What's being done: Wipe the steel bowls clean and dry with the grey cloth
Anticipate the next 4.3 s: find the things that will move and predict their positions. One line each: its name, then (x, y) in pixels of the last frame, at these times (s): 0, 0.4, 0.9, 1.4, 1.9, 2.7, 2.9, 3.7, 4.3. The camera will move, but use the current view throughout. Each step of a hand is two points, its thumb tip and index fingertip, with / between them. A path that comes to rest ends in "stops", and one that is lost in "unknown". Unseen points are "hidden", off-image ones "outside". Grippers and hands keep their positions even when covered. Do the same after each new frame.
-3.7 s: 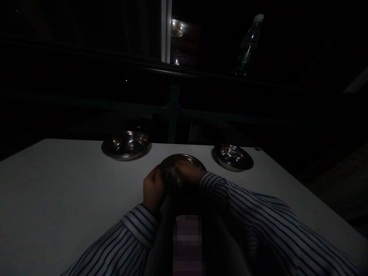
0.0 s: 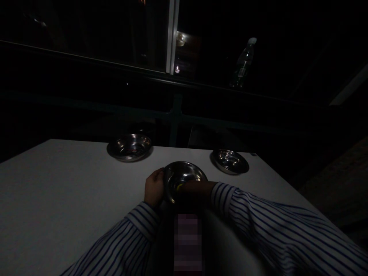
grey cloth: hidden (174, 184) (166, 183) (164, 175) (165, 172) (186, 181) (193, 184) hidden hidden
left hand: (163, 172)/(166, 169) (161, 172)/(164, 169) (157, 171)/(162, 170) (159, 171)/(165, 176) (159, 170)/(165, 174) (157, 173)/(162, 172) (157, 172)/(163, 174) (159, 180)/(161, 178) (156, 179)/(158, 176)
right hand: (174, 191)/(173, 190) (183, 186)/(176, 178) (165, 189)/(157, 181) (169, 174)/(165, 168) (168, 172)/(163, 172) (178, 204)/(173, 201) (200, 186)/(189, 182) (176, 211)/(168, 206) (175, 206)/(168, 202)

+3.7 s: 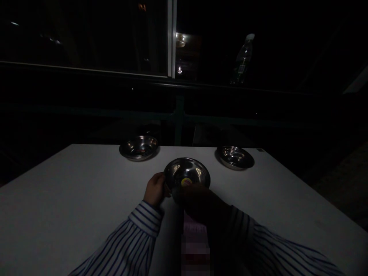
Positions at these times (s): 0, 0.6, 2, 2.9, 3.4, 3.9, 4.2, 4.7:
grey cloth: hidden hidden (195, 188) (206, 186) (211, 183) (205, 193) (214, 179) (211, 175)
left hand: (166, 176)/(168, 174) (164, 175)/(166, 173) (165, 173)/(163, 170) (166, 171)/(166, 168) (166, 170)/(166, 168) (167, 169)/(168, 167) (167, 169)/(168, 167) (168, 168)/(171, 167)
right hand: (183, 204)/(176, 199) (182, 199)/(175, 195) (188, 199)/(183, 196) (198, 198)/(193, 194) (204, 196)/(199, 189) (203, 196)/(197, 190) (206, 194)/(202, 186) (208, 193)/(202, 183)

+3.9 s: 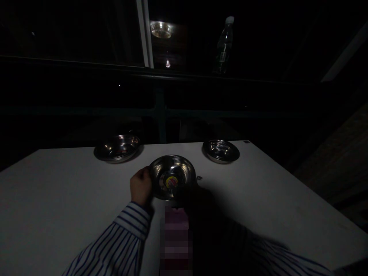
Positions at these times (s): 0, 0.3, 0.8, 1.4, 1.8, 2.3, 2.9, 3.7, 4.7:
grey cloth: (189, 192) (197, 176) (194, 172) (191, 168) (186, 162) (177, 158) (167, 160) (179, 161) (181, 161)
left hand: (147, 170)/(150, 168) (148, 170)/(150, 167) (149, 169)/(153, 166) (150, 169)/(155, 166) (150, 169)/(157, 167) stops
right hand: (186, 195)/(180, 189) (189, 193)/(185, 185) (191, 191)/(185, 181) (192, 173)/(189, 175) (187, 166)/(186, 169) (179, 162)/(178, 164) (171, 162)/(169, 163) (177, 162)/(178, 162) (178, 162)/(178, 161)

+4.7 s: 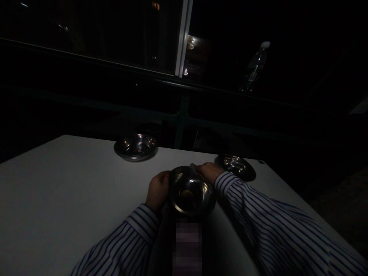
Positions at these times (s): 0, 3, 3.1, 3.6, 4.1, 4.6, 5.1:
steel bowl with yellow sticker: (191, 192) (183, 176) stops
grey cloth: (196, 170) (217, 189) (218, 190) (229, 184) (233, 179) (226, 176) (227, 167)
right hand: (194, 171)/(192, 169) (222, 175)/(214, 173) (224, 173)/(216, 175) (232, 155)/(224, 161) (234, 164)/(225, 160) (239, 162)/(230, 153) (230, 177)/(220, 163)

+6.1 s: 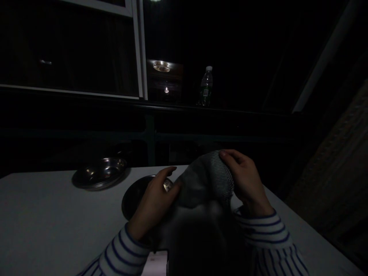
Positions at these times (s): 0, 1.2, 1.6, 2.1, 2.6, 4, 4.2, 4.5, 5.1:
grey cloth: (202, 182) (173, 175) (180, 189) (180, 189) (182, 179) (178, 186) (179, 184) (174, 192) (179, 189)
left hand: (181, 183)/(177, 169) (176, 170)/(169, 174) (184, 181)/(181, 171) (159, 165)/(153, 160) (149, 167)/(148, 161) (171, 173)/(179, 179) (173, 173)/(176, 173) (174, 173)/(177, 172) (173, 176)/(171, 167)
right hand: (220, 152)/(216, 154) (179, 192)/(183, 189) (189, 180)/(183, 182) (213, 164)/(210, 156) (217, 166)/(214, 155) (186, 213)/(174, 213) (178, 204)/(172, 205) (179, 186)/(177, 175) (183, 180)/(190, 175)

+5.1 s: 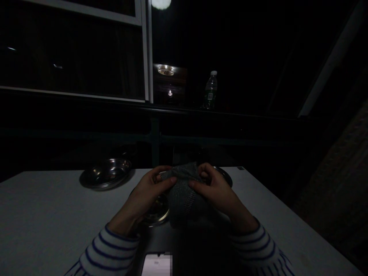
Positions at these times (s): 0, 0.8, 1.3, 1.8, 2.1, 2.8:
steel bowl with yellow sticker: (152, 203) (152, 203) (155, 199) (157, 197) (153, 192) (151, 192)
grey cloth: (185, 192) (193, 192) (206, 203) (200, 207) (196, 201) (165, 183)
left hand: (179, 179)/(176, 170) (158, 163)/(159, 163) unknown
right hand: (189, 182)/(195, 177) (197, 175)/(194, 170) (211, 189)/(208, 189) (205, 191)/(201, 189) (199, 184)/(194, 182) (161, 199)/(157, 181)

